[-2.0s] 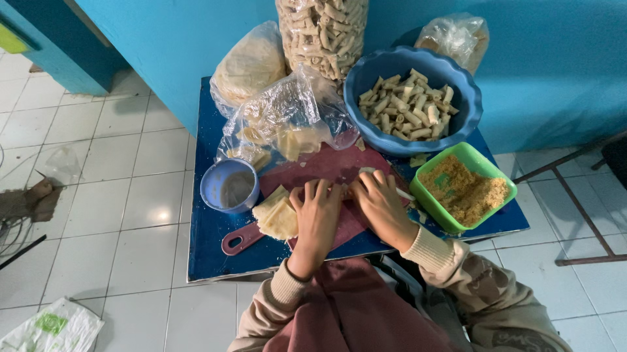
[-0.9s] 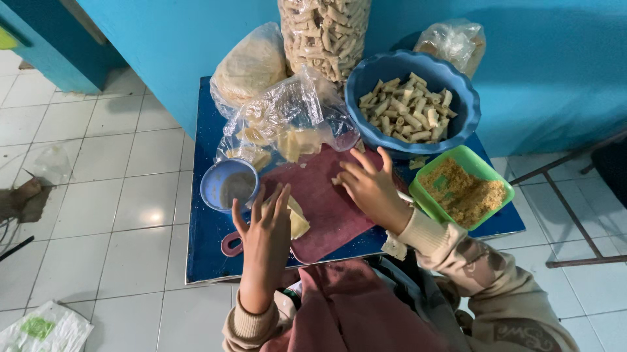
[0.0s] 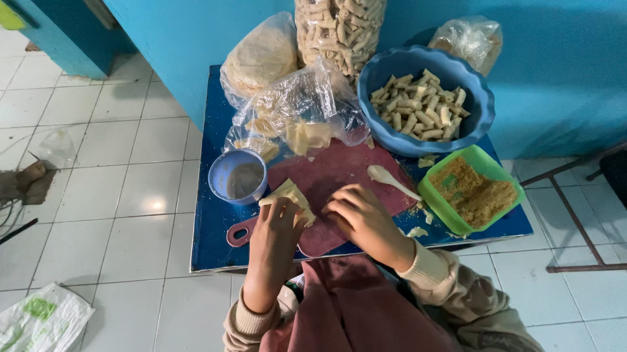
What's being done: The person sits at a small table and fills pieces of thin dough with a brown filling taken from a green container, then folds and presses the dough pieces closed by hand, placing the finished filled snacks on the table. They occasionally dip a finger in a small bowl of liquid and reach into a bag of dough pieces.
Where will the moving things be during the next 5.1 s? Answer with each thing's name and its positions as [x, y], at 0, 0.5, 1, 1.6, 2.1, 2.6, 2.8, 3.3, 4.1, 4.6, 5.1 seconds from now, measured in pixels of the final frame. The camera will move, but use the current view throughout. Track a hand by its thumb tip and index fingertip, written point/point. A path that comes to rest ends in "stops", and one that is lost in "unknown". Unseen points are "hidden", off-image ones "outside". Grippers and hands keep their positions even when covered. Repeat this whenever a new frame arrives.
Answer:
white plastic spoon: [390, 180] [390, 180] [390, 180] [390, 180] [390, 180] [390, 180] [382, 177] [367, 175] [374, 185] [375, 180] [375, 187]
thin dough wrapper: hidden hidden hidden [286, 210] [267, 195] [336, 178] [344, 183] [347, 200] [357, 204] stops
left hand: [303, 223]/[299, 210] [293, 227]/[297, 215] [309, 228]/[303, 210] [291, 216]/[284, 210] [259, 200]/[247, 198] [336, 182]/[326, 181] [346, 188]/[336, 189] [344, 206]/[336, 206] [342, 217]/[345, 201] stops
right hand: [336, 220]/[328, 210] [318, 224]/[311, 214] [315, 220]/[312, 214] [315, 218]/[315, 214] [307, 232]/[297, 217] [395, 182]/[388, 160] [385, 181]/[385, 167] [367, 175]/[368, 172] [376, 190]/[375, 185] [378, 186]/[376, 180] [374, 197]/[361, 186]

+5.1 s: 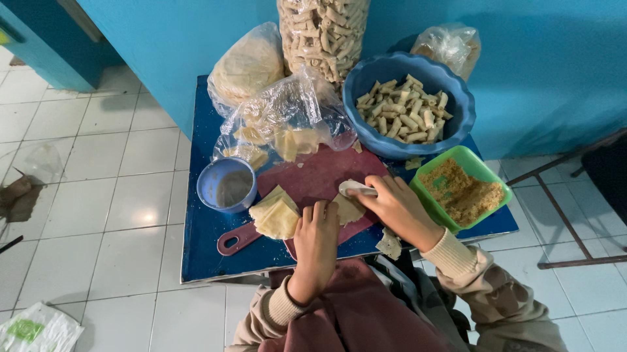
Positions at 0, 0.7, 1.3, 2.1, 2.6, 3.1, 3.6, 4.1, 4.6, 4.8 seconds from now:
white plastic spoon: [364, 191] [357, 191] [358, 191] [365, 172] [369, 180] stops
left hand: [335, 218]/[335, 206] [335, 220]/[335, 208] [334, 219]/[334, 208] [332, 223]/[333, 208] [325, 222]/[328, 205] stops
right hand: [365, 200]/[351, 190] [362, 206]/[347, 192] [368, 202]/[352, 191] [374, 187]/[368, 175] [393, 199]/[397, 194] [429, 198]/[425, 193] [432, 193]/[432, 189] [389, 186]/[394, 188] [345, 216]/[339, 204] [344, 212]/[342, 204]

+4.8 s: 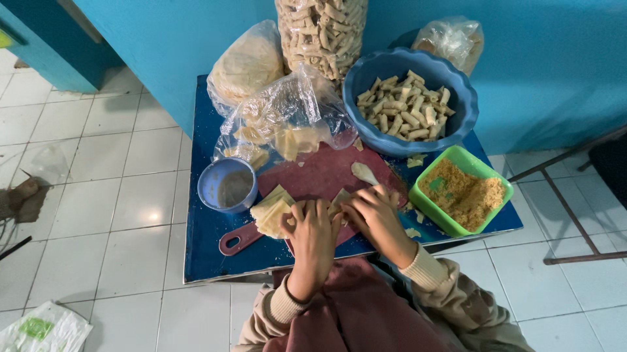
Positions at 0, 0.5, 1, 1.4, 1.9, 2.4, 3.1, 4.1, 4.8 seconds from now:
thin dough wrapper: [341, 203] [347, 207] [346, 205] [344, 205] [344, 203] [343, 200] [344, 198] [343, 196] [338, 189]
left hand: [341, 215]/[326, 205] [338, 211]/[331, 206] [344, 214]/[336, 205] [342, 215]/[334, 206] [344, 218]/[341, 204] [338, 213]/[338, 205] [341, 200]/[338, 187] [331, 209]/[336, 189] [291, 223]/[301, 192]
right hand: [346, 211]/[344, 202] [364, 207]/[363, 197] [359, 207]/[363, 203] [353, 207]/[353, 201] [350, 218]/[347, 207] [348, 218]/[348, 207] [354, 211]/[348, 201] [351, 205]/[345, 192] [346, 198]/[341, 176]

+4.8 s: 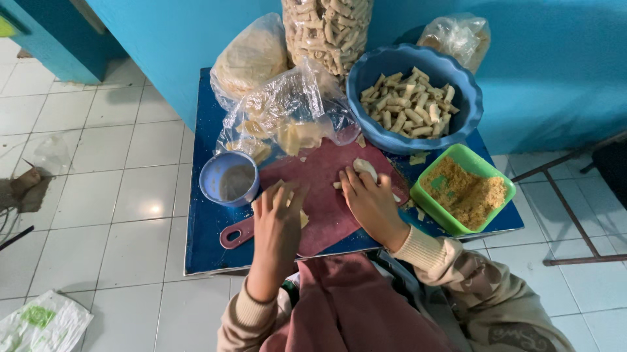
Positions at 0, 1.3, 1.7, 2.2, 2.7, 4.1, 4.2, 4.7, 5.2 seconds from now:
white plastic spoon: [372, 175] [372, 175] [372, 175] [372, 175] [369, 169] [358, 180] [362, 172] [370, 175] [370, 173]
thin dough wrapper: hidden hidden hidden [281, 208] [337, 177] [342, 195] stops
left hand: [291, 218]/[302, 187] [304, 225]/[295, 206] [292, 219]/[296, 211] [282, 205]/[282, 201] [336, 177]/[332, 176] [353, 219]/[354, 205] [352, 219]/[354, 204] [323, 201]/[319, 190] [331, 200]/[325, 195]
right hand: [347, 195]/[342, 173] [335, 223]/[317, 208] [321, 225]/[312, 215] [319, 232]/[299, 217] [366, 187]/[362, 176] [362, 193]/[357, 185] [361, 181]/[363, 178] [404, 193]/[404, 191] [440, 196]/[444, 193]

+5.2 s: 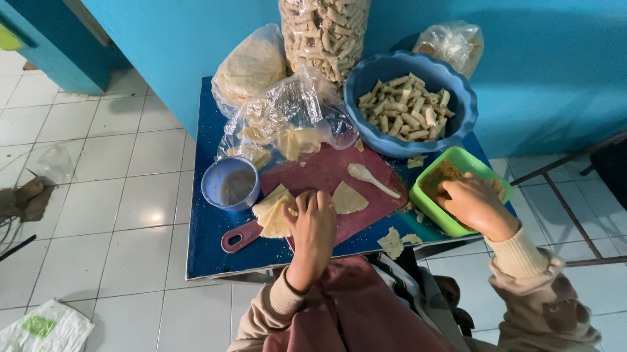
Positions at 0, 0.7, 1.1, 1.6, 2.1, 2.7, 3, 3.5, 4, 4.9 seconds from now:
left hand: [331, 204]/[325, 199] [339, 211]/[328, 197] [341, 210]/[329, 197] [335, 207]/[328, 198] [339, 208]/[337, 200] [341, 208]/[334, 200] [336, 215]/[337, 203] [333, 216]/[340, 204] [338, 203]/[336, 196] [335, 206]/[337, 193]
right hand: [439, 199]/[443, 196] [400, 184]/[403, 186] [350, 206]/[345, 197] [351, 200]/[354, 192] [362, 200]/[366, 195] [354, 209]/[348, 199] [350, 215]/[345, 206] [348, 220]/[346, 205] [352, 207]/[349, 198] [355, 214]/[347, 198]

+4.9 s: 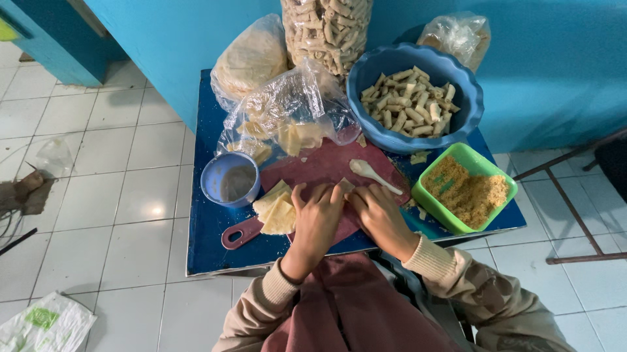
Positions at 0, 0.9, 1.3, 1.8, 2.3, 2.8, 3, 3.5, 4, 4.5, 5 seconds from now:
thin dough wrapper: hidden hidden hidden hidden hidden hidden [292, 208] [262, 206] [337, 183] [347, 196] [348, 195]
left hand: [337, 201]/[339, 188] [332, 211]/[337, 188] [317, 202]/[324, 172] [302, 225]/[293, 208] [294, 223]/[293, 214] [303, 227]/[294, 213] [296, 222]/[294, 215] [260, 201]/[257, 199] [337, 179]/[332, 185] [347, 220]/[355, 197] [351, 217]/[355, 200]
right hand: [356, 209]/[349, 194] [355, 204]/[346, 188] [353, 197]/[341, 174] [341, 188]/[341, 178] [371, 161]/[380, 115] [333, 224]/[320, 212] [322, 227]/[311, 217] [315, 233]/[295, 218] [377, 176]/[371, 159] [374, 188]/[357, 175] [372, 188]/[357, 173]

